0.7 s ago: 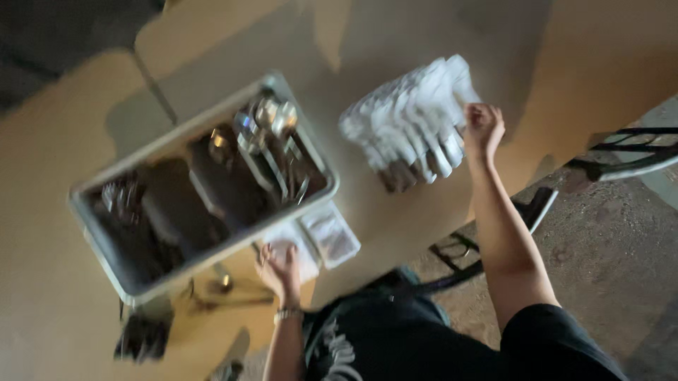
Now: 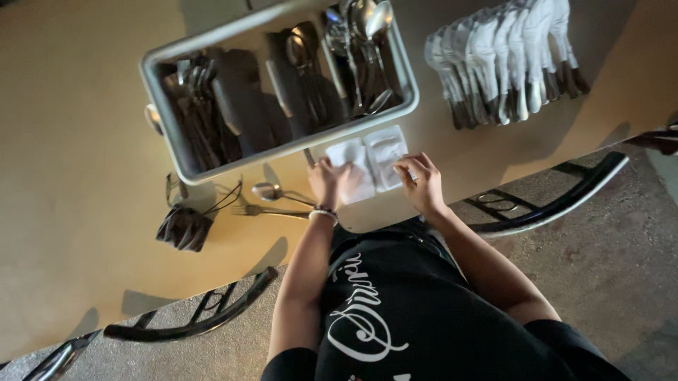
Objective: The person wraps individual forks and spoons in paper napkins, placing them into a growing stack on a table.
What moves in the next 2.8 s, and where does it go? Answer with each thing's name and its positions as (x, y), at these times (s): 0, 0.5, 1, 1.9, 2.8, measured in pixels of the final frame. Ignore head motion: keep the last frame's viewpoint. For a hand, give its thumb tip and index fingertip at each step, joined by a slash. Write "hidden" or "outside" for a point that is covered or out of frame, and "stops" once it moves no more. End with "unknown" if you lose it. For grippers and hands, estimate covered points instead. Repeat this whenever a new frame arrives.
stack of white paper napkins: (352, 169) (306, 175) (281, 201) (294, 202) (279, 223)
left hand: (350, 166)/(331, 163) (301, 188)/(277, 164) (288, 231)/(289, 179) (311, 217)/(300, 191) (277, 234)/(286, 199)
right hand: (397, 167)/(398, 164) (339, 199)/(332, 172) (303, 254)/(298, 199) (314, 225)/(317, 185) (367, 149)/(354, 141)

